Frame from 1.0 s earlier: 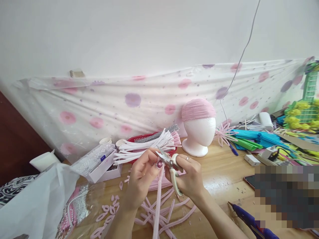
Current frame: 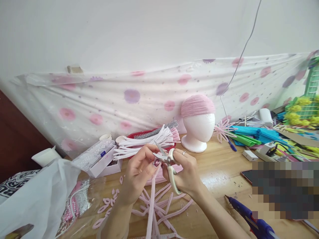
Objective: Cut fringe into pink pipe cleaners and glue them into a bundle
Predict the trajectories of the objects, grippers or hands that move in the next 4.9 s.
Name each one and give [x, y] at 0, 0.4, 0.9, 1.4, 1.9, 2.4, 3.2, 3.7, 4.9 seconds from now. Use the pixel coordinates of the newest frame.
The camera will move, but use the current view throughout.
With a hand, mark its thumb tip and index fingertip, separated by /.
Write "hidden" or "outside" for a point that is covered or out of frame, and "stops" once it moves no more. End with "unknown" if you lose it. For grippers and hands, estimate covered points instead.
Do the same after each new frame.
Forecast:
pink pipe cleaner with looped end: [153, 193] [151, 198] [153, 195] [157, 189] [158, 185] [160, 185] [161, 188] [160, 187] [161, 186]
left hand: [157, 160]/[157, 165] [156, 161]/[156, 167] [156, 159]/[157, 164] [160, 155]/[160, 161] [160, 154]/[161, 159] [160, 155]/[161, 161] [162, 158]/[164, 163] [162, 156]/[165, 161] [161, 154]/[161, 162]
right hand: [167, 167]/[172, 169] [168, 166]/[177, 172] [167, 166]/[169, 166] [168, 163]/[170, 163] [169, 161]/[176, 167] [171, 163]/[175, 164] [171, 164]/[176, 165] [171, 162]/[180, 168] [170, 164]/[174, 164]

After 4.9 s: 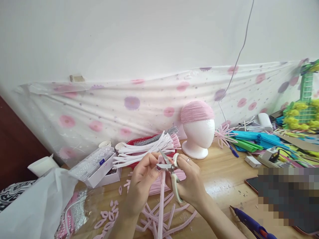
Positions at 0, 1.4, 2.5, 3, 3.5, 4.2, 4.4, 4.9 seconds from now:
white-handled scissors: [172, 169] [174, 173] [186, 159] [188, 154] [183, 155] [188, 154] [184, 158] [165, 171]
pink pipe cleaner with looped end: [162, 198] [159, 212] [165, 206] [163, 207] [154, 204] [127, 177] [130, 169] [87, 179]
left hand: [162, 163]/[162, 171] [160, 170]/[159, 180] [167, 167]/[169, 172] [174, 173]/[173, 179] [169, 166]/[166, 168] [164, 167]/[163, 160] [162, 157]/[162, 160] [141, 153]/[144, 157]
right hand: [171, 172]/[175, 173] [170, 174]/[182, 182] [170, 164]/[170, 169] [174, 159]/[174, 167] [168, 166]/[171, 166] [172, 163]/[174, 161] [168, 164]/[172, 166] [157, 186]/[169, 179]

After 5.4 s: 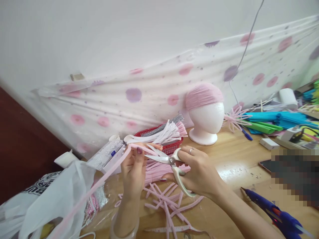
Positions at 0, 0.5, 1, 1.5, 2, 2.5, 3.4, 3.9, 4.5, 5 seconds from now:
pink pipe cleaner with looped end: [105, 177] [107, 178] [103, 179] [99, 177] [101, 179] [95, 176] [102, 184] [106, 184] [74, 173] [90, 184]
left hand: [143, 147]/[149, 150] [143, 148]/[150, 150] [141, 148]/[147, 150] [139, 146]/[146, 149] [140, 147]/[147, 150] [138, 148]/[143, 149] [142, 152]/[147, 154] [143, 151]/[147, 153] [118, 145]/[124, 147] [136, 149]/[142, 150]
right hand: [167, 169]/[181, 169] [172, 165]/[183, 169] [170, 162]/[186, 171] [170, 166]/[179, 166] [172, 160]/[182, 167] [170, 164]/[185, 169] [170, 168]/[185, 170] [180, 164]/[187, 170] [184, 168]/[186, 168] [167, 181]/[184, 173]

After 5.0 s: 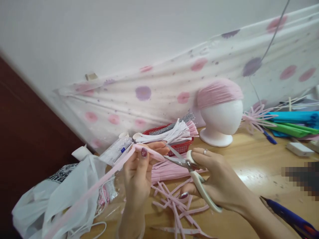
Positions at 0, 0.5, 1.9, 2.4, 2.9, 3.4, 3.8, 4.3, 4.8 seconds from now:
white-handled scissors: [188, 165] [192, 159] [190, 160] [194, 157] [193, 159] [194, 158] [194, 163] [194, 165] [197, 163]
pink pipe cleaner with looped end: [104, 179] [97, 162] [124, 141] [119, 146] [112, 156] [113, 152] [103, 152] [101, 140] [98, 127]
left hand: [146, 148]/[153, 150] [150, 142]/[153, 143] [160, 146]/[161, 147] [160, 147]/[160, 150] [159, 148]/[164, 149] [160, 149]/[165, 150] [156, 149]/[160, 152] [156, 151]/[161, 156] [156, 150]/[159, 156]
right hand: [178, 183]/[197, 176] [178, 172]/[195, 175] [183, 164]/[199, 169] [182, 167]/[198, 165] [192, 158]/[198, 164] [182, 162]/[202, 167] [182, 173]/[205, 171] [183, 169]/[203, 172] [183, 168]/[207, 173]

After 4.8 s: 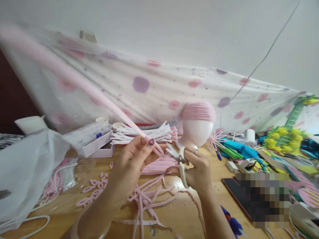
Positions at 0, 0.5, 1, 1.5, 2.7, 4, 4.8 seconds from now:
white-handled scissors: [180, 160] [192, 153] [190, 148] [177, 155] [182, 157] [175, 166] [175, 163]
pink pipe cleaner with looped end: [100, 96] [123, 129] [152, 125] [141, 132] [143, 135] [150, 128] [145, 129]
left hand: [155, 140]/[154, 147] [166, 145]/[167, 150] [175, 153]/[167, 150] [157, 140]/[155, 141] [151, 137]/[155, 141] [154, 144]/[151, 149] [155, 141]/[149, 148]
right hand: [168, 162]/[185, 169] [176, 156]/[173, 164] [184, 152]/[181, 161] [176, 158]/[182, 162] [173, 163]/[182, 165] [167, 174]/[187, 178] [167, 170]/[183, 171]

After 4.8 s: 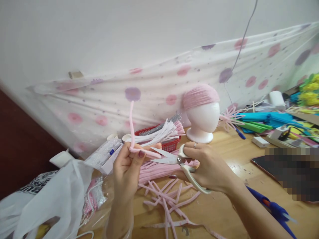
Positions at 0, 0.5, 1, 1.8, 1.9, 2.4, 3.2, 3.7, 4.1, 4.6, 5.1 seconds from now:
pink pipe cleaner with looped end: [133, 139] [135, 142] [133, 141] [130, 139] [128, 138] [130, 144] [127, 136] [131, 133] [131, 133] [131, 137] [133, 138]
left hand: [144, 148]/[144, 155] [146, 149]/[144, 154] [144, 148]/[143, 154] [141, 149]/[140, 153] [140, 149]/[140, 153] [143, 148]/[141, 153] [137, 147]/[138, 152] [143, 151]/[142, 155] [141, 150]/[141, 155] [142, 150]/[141, 154] [144, 151]/[143, 157]
right hand: [173, 170]/[190, 167] [173, 166]/[192, 166] [175, 162]/[194, 167] [176, 159]/[197, 166] [176, 163]/[194, 164] [177, 155]/[193, 161] [175, 172]/[194, 167] [176, 175]/[199, 171] [174, 171]/[198, 172] [175, 168]/[192, 166] [178, 163]/[194, 167]

